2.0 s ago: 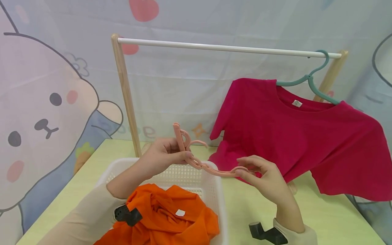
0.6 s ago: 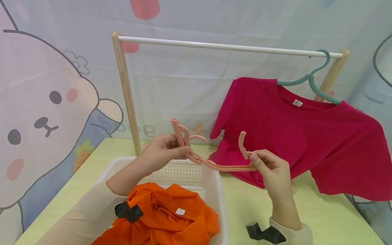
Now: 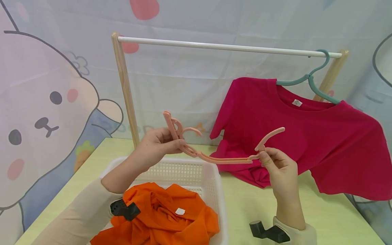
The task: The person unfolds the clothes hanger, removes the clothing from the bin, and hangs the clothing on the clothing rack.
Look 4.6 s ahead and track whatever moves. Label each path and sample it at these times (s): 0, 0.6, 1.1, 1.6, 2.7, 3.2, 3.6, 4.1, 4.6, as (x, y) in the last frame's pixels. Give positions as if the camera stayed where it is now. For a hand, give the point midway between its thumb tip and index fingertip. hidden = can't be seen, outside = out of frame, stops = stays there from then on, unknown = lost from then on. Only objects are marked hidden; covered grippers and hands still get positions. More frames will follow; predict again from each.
pink folding hanger: (199, 154) (196, 147) (194, 144) (195, 144) (215, 167) (214, 169) (217, 165) (221, 150) (220, 141)
left hand: (185, 141) (182, 136) (180, 131) (180, 132) (205, 154) (208, 158) (204, 153) (200, 144) (195, 141)
right hand: (254, 149) (255, 147) (255, 145) (252, 145) (222, 164) (211, 170) (213, 165) (217, 151) (216, 142)

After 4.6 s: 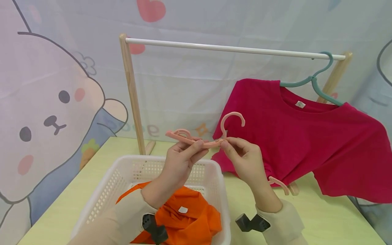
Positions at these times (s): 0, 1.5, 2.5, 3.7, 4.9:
pink folding hanger: (223, 140) (225, 145) (226, 153) (241, 142) (244, 140)
left hand: (199, 140) (188, 150) (195, 160) (175, 139) (172, 144)
right hand: (219, 142) (222, 145) (219, 155) (233, 144) (235, 142)

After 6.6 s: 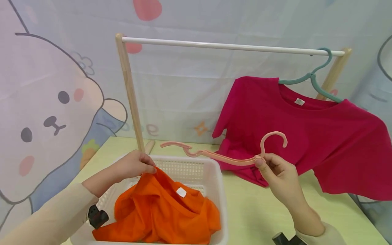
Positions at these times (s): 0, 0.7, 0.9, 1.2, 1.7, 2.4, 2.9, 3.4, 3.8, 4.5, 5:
pink folding hanger: (261, 157) (258, 159) (256, 160) (251, 159) (263, 152) (230, 153) (219, 153) (220, 151) (219, 150) (212, 146) (203, 141)
orange T-shirt: (165, 211) (167, 203) (168, 202) (169, 201) (169, 197) (172, 196) (172, 194) (169, 194) (169, 193) (170, 193) (167, 190)
left hand: (158, 168) (161, 145) (165, 142) (172, 141) (173, 134) (198, 141) (211, 154) (204, 156) (201, 159) (204, 156) (196, 147)
right hand: (250, 159) (248, 162) (245, 162) (242, 161) (249, 154) (221, 156) (211, 156) (212, 154) (211, 153) (205, 149) (216, 155)

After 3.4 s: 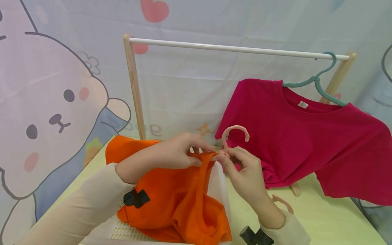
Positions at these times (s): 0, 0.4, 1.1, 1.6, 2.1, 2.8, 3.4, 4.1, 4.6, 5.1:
pink folding hanger: (224, 152) (223, 151) (216, 147) (207, 142) (200, 140) (194, 141) (186, 137) (168, 137) (163, 140) (161, 141)
orange T-shirt: (175, 193) (175, 192) (176, 192) (173, 189) (171, 189) stops
left hand: (208, 156) (205, 160) (208, 157) (200, 147) (194, 147) (189, 148) (182, 145) (166, 144) (160, 147) (158, 148)
right hand: (216, 155) (215, 154) (209, 150) (221, 156) (221, 194) (220, 212) (227, 205) (244, 188) (254, 187) (261, 180)

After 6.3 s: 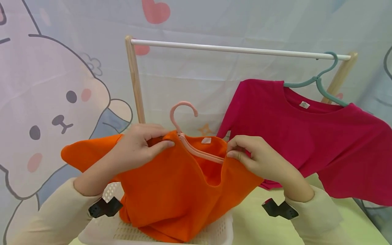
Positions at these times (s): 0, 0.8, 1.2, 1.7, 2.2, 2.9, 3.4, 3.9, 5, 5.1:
pink folding hanger: (181, 135) (185, 137) (186, 139) (193, 132) (203, 128) (222, 119) (225, 121) (209, 127) (184, 108) (184, 109)
orange T-shirt: (175, 189) (175, 188) (176, 189) (176, 187) (181, 186) (179, 178) (179, 182) (177, 189) (170, 177) (170, 177)
left hand: (175, 142) (179, 145) (178, 146) (163, 143) (148, 142) (109, 133) (99, 144) (142, 143) (135, 137) (134, 137)
right hand: (225, 155) (203, 152) (205, 157) (214, 150) (224, 147) (237, 142) (240, 143) (229, 145) (253, 135) (254, 135)

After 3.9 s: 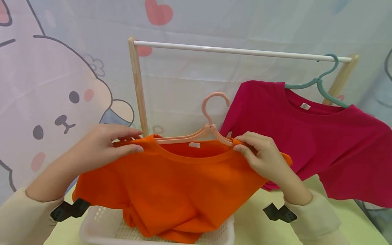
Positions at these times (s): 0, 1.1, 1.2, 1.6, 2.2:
pink folding hanger: (211, 127) (186, 109) (186, 109) (187, 110) hidden
orange T-shirt: (179, 189) (171, 177) (171, 177) (173, 178) hidden
left hand: (144, 143) (137, 137) stops
right hand: (230, 146) (254, 136) stops

